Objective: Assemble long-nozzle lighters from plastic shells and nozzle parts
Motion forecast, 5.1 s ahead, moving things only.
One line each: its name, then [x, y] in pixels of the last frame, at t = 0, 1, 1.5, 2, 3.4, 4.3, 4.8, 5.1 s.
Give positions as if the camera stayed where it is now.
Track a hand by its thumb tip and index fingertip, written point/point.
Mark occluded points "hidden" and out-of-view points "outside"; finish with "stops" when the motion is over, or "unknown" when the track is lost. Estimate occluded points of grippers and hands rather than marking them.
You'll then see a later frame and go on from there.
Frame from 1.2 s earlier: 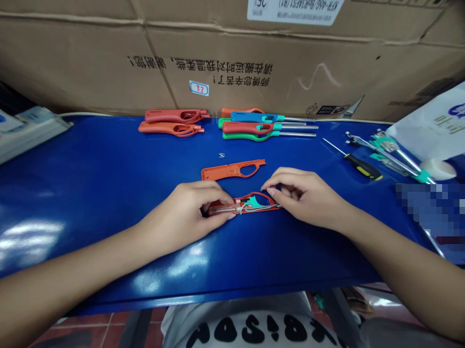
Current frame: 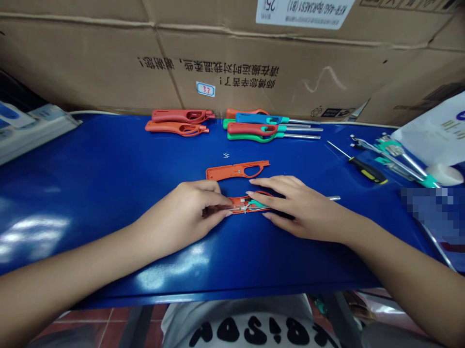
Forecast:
orange lighter base shell: [241, 205] [239, 205] [242, 206] [244, 210] [248, 212] [248, 212] [248, 210] [249, 208]
metal nozzle assembly with teal trigger: [256, 204] [257, 201] [258, 203] [260, 209] [265, 211] [263, 211] [260, 209] [259, 209]
left hand: [231, 210]/[239, 208] [235, 209]/[237, 210] [235, 210]/[236, 209] [234, 213]/[242, 213] [239, 216]/[253, 212] [237, 215]/[245, 216] [238, 221]/[252, 214] [238, 220]/[258, 216]
right hand: [270, 214]/[248, 198] [266, 227]/[243, 206] [267, 224]/[246, 211] [264, 213]/[255, 214] [264, 219]/[258, 214] [273, 204]/[264, 200] [278, 213]/[275, 215] [280, 210]/[277, 215]

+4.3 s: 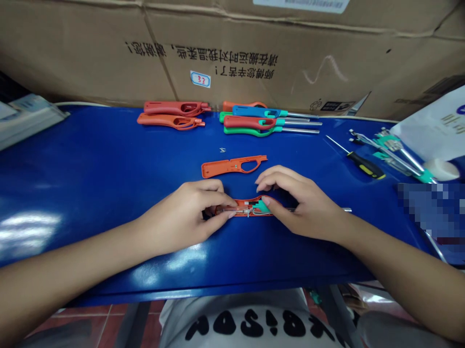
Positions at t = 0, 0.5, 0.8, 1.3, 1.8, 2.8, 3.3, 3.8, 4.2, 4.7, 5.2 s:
orange lighter base shell: [244, 208] [245, 206] [246, 204] [247, 203] [247, 203] [245, 197] stops
orange lighter cover shell: [233, 165] [233, 165] [233, 165] [233, 165] [233, 165] [233, 165] [233, 165] [234, 166] [245, 170] [245, 186] [244, 190]
metal nozzle assembly with teal trigger: [260, 207] [257, 204] [256, 204] [255, 204] [255, 203] [257, 196] [257, 192] [258, 191] [258, 191] [267, 188] [261, 189]
left hand: [233, 211]/[242, 211] [234, 217]/[248, 209] [234, 216]/[254, 212] [232, 216]/[254, 211] [232, 214]/[256, 211] [219, 200]/[222, 197] [219, 198]/[218, 198] [215, 177]/[221, 169] [215, 167]/[219, 169] [234, 187]/[236, 180] [227, 198]/[233, 187]
right hand: [270, 200]/[261, 195] [275, 208]/[272, 210] [277, 206]/[274, 211] [278, 206]/[275, 210] [281, 199]/[279, 205] [281, 198]/[281, 199] [280, 191]/[282, 195] [284, 174]/[281, 172] [276, 180]/[270, 149] [264, 200]/[257, 179] [260, 199]/[253, 180]

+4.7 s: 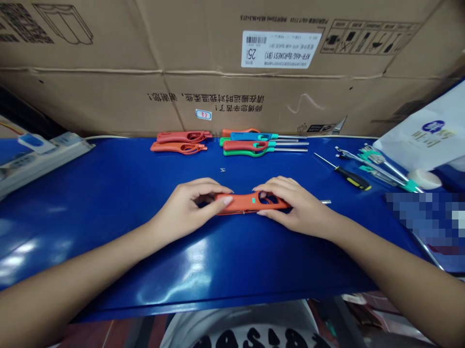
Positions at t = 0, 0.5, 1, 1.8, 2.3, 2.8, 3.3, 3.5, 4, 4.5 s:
orange lighter base shell: [243, 210] [243, 208] [243, 208] [245, 212] [248, 217] [245, 208] [244, 200] [244, 206] [245, 227] [240, 211]
orange lighter cover shell: [243, 201] [243, 205] [243, 205] [245, 208] [248, 214] [245, 205] [244, 196] [244, 208] [245, 230] [240, 213]
metal nozzle assembly with teal trigger: [263, 202] [258, 204] [258, 202] [258, 205] [322, 206] [289, 203] [260, 201] [265, 206] [322, 213] [299, 203]
left hand: [233, 202]/[234, 196] [227, 213]/[233, 202] [228, 213]/[232, 202] [233, 219]/[235, 208] [241, 224]/[234, 225] [232, 216]/[233, 213] [231, 199]/[223, 215] [233, 193]/[240, 206] [244, 242]/[248, 228] [230, 221]/[235, 215]
right hand: [260, 213]/[254, 194] [258, 213]/[251, 195] [257, 210]/[251, 196] [260, 214]/[250, 201] [257, 221]/[258, 218] [267, 210]/[277, 211] [270, 202]/[263, 195] [259, 226]/[253, 198] [257, 234]/[250, 227] [269, 214]/[274, 213]

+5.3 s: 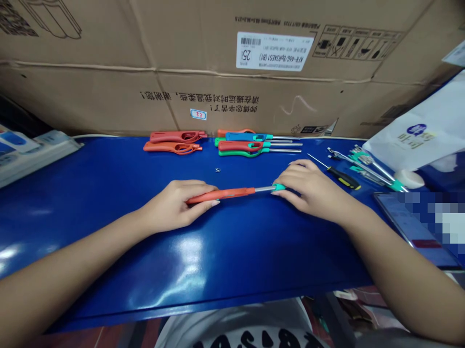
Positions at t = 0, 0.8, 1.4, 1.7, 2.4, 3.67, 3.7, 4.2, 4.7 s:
orange lighter base shell: [222, 194] [229, 208] [228, 219] [229, 222] [236, 199] stops
orange lighter cover shell: [222, 196] [229, 211] [228, 221] [229, 225] [236, 201] stops
metal nozzle assembly with teal trigger: [265, 189] [255, 206] [253, 214] [259, 214] [260, 195] [261, 199] [261, 199] [265, 194] [264, 198]
left hand: [217, 203]/[222, 195] [221, 214]/[236, 198] [230, 229]/[231, 227] [229, 232]/[231, 227] [223, 210]/[224, 195] stops
right hand: [275, 191]/[276, 191] [263, 210]/[265, 206] [261, 218]/[260, 214] [261, 217]/[259, 215] [271, 195]/[273, 192] [269, 200]/[273, 198] [269, 200]/[273, 198] [273, 196]/[272, 194] [270, 199]/[270, 200]

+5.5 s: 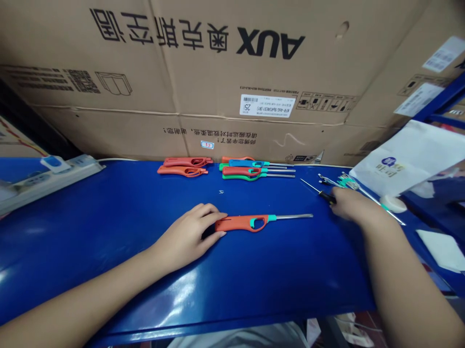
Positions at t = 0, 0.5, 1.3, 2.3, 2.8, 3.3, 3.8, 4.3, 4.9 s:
metal nozzle assembly with teal trigger: [270, 218] [269, 218] [260, 227] [272, 221] stops
black and yellow screwdriver: [325, 196] [310, 187] [255, 200] [268, 179] [260, 194] [260, 194] [260, 195] [263, 194] [263, 192]
small silver screw: [221, 192] [221, 192] [221, 193] [218, 191] [219, 209] [219, 212] [220, 215] [219, 212] [220, 206]
left hand: [222, 231]/[229, 218] [226, 232]/[233, 220] [231, 239]/[237, 223] [224, 211]/[232, 210] [214, 202]/[225, 206] [217, 210]/[225, 205] [226, 218]/[226, 213] [220, 209]/[218, 205] [214, 207]/[216, 202]
right hand: [333, 207]/[329, 203] [307, 188]/[309, 188] [256, 205]/[252, 198] [274, 176]/[269, 177] [269, 187]/[261, 189] [267, 187]/[261, 191] [268, 187]/[262, 191] [272, 187]/[264, 190] [272, 186]/[263, 189]

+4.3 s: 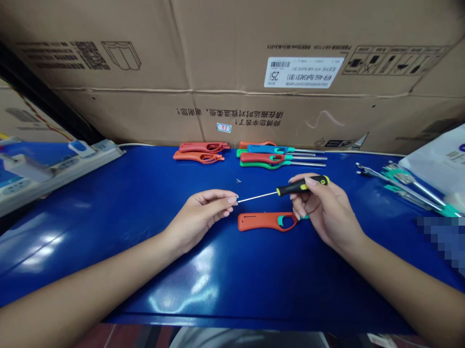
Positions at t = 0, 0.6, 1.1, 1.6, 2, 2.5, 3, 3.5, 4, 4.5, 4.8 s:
metal nozzle assembly with teal trigger: [299, 217] [299, 217] [299, 217] [299, 217] [299, 217] [302, 217] [282, 222] [282, 222] hidden hidden hidden
black and yellow screwdriver: [294, 187] [296, 185] [294, 184] [294, 186] [303, 185] [305, 170] [272, 179] [272, 187] [271, 192] [269, 192] [265, 189]
small silver screw: [236, 202] [237, 195] [237, 194] [237, 194] [240, 198] [256, 220] [236, 219] [238, 222] stops
left hand: [238, 200]/[236, 196] [231, 197]/[234, 192] [229, 198]/[233, 191] [230, 198]/[234, 191] [235, 197]/[238, 185] [244, 231]/[253, 211] [249, 234]/[254, 216] stops
right hand: [304, 178]/[292, 181] [304, 176]/[291, 180] [304, 176]/[291, 179] [303, 180]/[291, 179] [315, 175]/[301, 176] [300, 155]/[298, 153] [257, 192]/[266, 147] [258, 203]/[265, 161] [256, 206]/[262, 164] [257, 205]/[256, 166] [253, 201]/[250, 161]

